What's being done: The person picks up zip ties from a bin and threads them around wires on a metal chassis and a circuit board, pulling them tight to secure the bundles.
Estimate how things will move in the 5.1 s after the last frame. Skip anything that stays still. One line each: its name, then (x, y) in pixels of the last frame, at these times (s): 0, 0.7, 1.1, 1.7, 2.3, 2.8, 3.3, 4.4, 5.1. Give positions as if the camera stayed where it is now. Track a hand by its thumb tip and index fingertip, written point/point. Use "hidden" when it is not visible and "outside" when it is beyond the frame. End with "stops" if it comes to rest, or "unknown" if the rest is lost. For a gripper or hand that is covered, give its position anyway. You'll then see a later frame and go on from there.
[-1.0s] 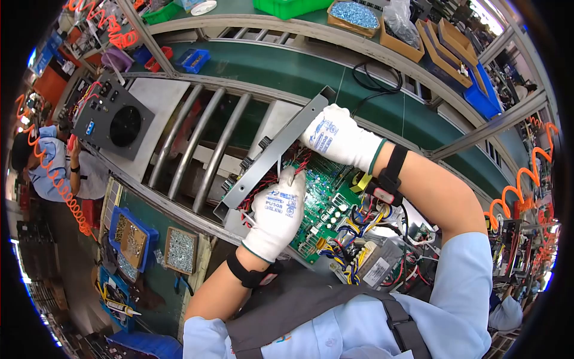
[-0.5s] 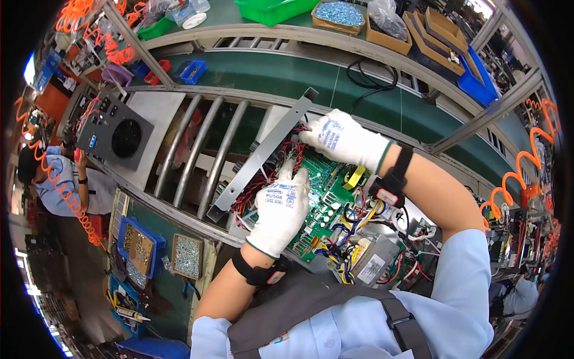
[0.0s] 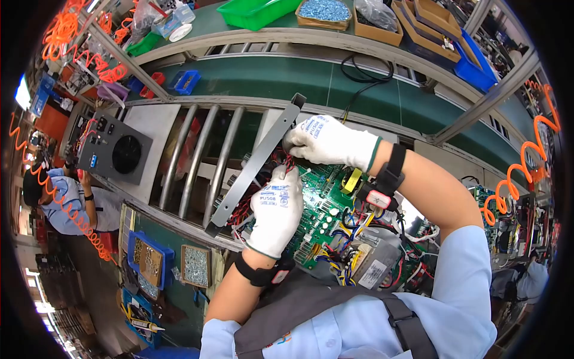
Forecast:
white zip tie: (257, 183) (273, 152) (285, 163) (300, 176) (292, 167) (299, 207) (287, 170) stops
left hand: (295, 181)/(294, 171) (288, 153)/(294, 149) (294, 200)/(294, 184) (294, 180)/(293, 169) (290, 176)/(290, 165) (301, 177)/(304, 178) (297, 162)/(305, 170) (292, 173)/(295, 170) (296, 176)/(298, 176)
right hand: (296, 155)/(291, 148) (298, 152)/(289, 141) (293, 153)/(287, 148) (297, 156)/(289, 156) (293, 161)/(286, 152) (293, 162)/(288, 158) (290, 156)/(292, 158) (301, 163)/(302, 161) (300, 167)/(302, 162)

